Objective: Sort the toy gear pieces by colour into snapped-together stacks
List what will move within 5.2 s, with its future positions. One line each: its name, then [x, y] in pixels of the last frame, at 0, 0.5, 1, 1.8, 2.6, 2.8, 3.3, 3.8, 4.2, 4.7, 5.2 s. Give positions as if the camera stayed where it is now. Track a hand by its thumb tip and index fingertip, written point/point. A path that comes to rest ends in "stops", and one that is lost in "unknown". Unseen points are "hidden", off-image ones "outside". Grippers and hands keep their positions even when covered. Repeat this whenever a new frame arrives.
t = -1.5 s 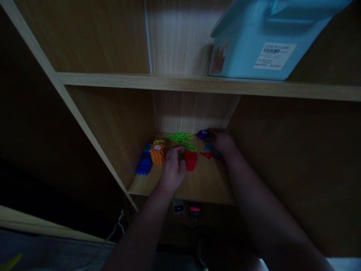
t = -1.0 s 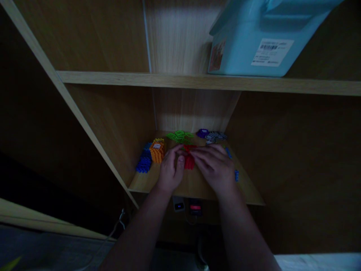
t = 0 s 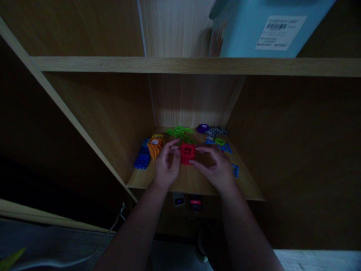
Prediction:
stack of red gear pieces: [187, 161] [189, 156] [189, 155] [189, 156] [189, 152] [179, 156] [157, 165] [141, 172] [141, 174] [131, 175] [129, 171]
left hand: [179, 150]/[179, 141] [178, 151]/[182, 142] [178, 154]/[184, 142] [179, 154]/[184, 143] [193, 164]/[194, 167] [227, 194]/[217, 192] outside/[253, 248] outside/[259, 244] outside/[252, 243] outside/[256, 247] [250, 261]/[227, 234]
right hand: [191, 161]/[195, 150] [193, 153]/[200, 143] [193, 154]/[198, 144] [193, 155]/[197, 145] [192, 165]/[194, 148] unknown

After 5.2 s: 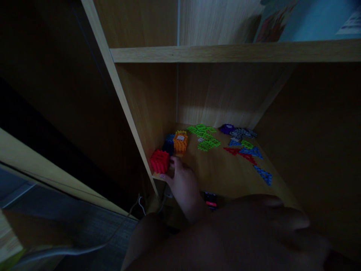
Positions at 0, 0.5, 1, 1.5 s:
left hand: outside/[269, 242] outside/[303, 261] outside outside

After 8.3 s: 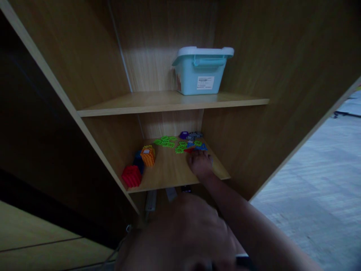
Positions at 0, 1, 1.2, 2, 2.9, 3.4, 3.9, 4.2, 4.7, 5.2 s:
green gear piece with sticker: [179, 150] [178, 157] [175, 160] [170, 160] [174, 158] [174, 158] [176, 160] stops
green square gear piece: [183, 145] [183, 145] [183, 145] [184, 156] [184, 155] [183, 155] [179, 158] [179, 159] [177, 159] hidden
red triangular gear piece: [190, 151] [197, 150] stops
left hand: [231, 250]/[218, 249] [177, 161]/[178, 157] [176, 163]/[175, 161] [169, 162]/[175, 161] stops
right hand: [190, 157]/[193, 155] [183, 157]/[181, 150] [182, 157]/[181, 153] [185, 157]/[185, 153] [186, 157]/[184, 154] [185, 156]/[184, 154] [181, 159]/[181, 154] [180, 161]/[180, 156] stops

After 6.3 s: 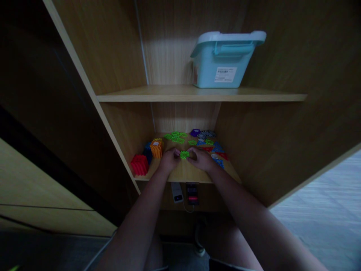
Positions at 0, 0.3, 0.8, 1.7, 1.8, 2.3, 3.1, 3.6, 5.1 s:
green square gear piece: [192, 142] [192, 142] [192, 142] [193, 143] [193, 143] [196, 149] [199, 146] [186, 148] [186, 151]
left hand: [179, 158]/[181, 155] [179, 157]/[181, 155] [179, 157]/[181, 156] [178, 156]/[181, 155] [178, 156]/[181, 155] [178, 155]/[180, 155] [176, 153]/[179, 151] [181, 151]/[180, 147] [176, 153]/[178, 151]
right hand: [188, 158]/[188, 153] [189, 157]/[189, 152] [188, 157]/[189, 152] [193, 150]/[191, 147] [193, 151]/[191, 146] [192, 151]/[195, 148] [199, 146]/[196, 143] [190, 153]/[185, 152] [188, 156]/[189, 151]

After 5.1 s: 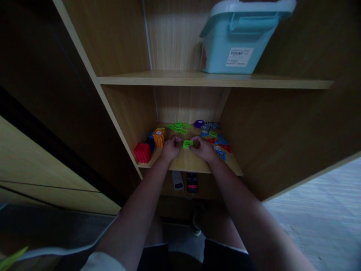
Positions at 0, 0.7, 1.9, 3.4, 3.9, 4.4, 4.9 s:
green square gear piece: [213, 134] [213, 134] [213, 134] [206, 136] [197, 136] [186, 142] [186, 140]
right hand: [190, 147]/[191, 141] [191, 147]/[191, 141] [204, 137]/[209, 135] [206, 139]/[205, 137] [202, 139]/[198, 138] [187, 148]/[183, 143] [188, 145]/[188, 144]

